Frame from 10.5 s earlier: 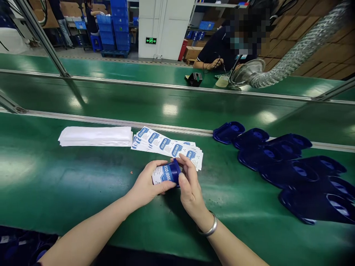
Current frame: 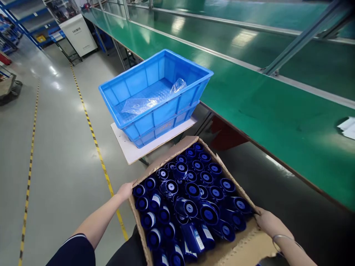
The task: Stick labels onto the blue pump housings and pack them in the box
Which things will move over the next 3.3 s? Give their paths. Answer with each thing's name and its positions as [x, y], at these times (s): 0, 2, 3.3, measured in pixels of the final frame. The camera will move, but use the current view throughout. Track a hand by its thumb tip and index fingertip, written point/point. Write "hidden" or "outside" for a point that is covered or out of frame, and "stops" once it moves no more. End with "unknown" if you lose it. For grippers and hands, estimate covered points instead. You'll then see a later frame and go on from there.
cardboard box of blue pump housings: [190, 207] [115, 251] [109, 199]
right hand: [256, 216]/[245, 208] [156, 235]/[160, 233] [145, 179]/[148, 178]

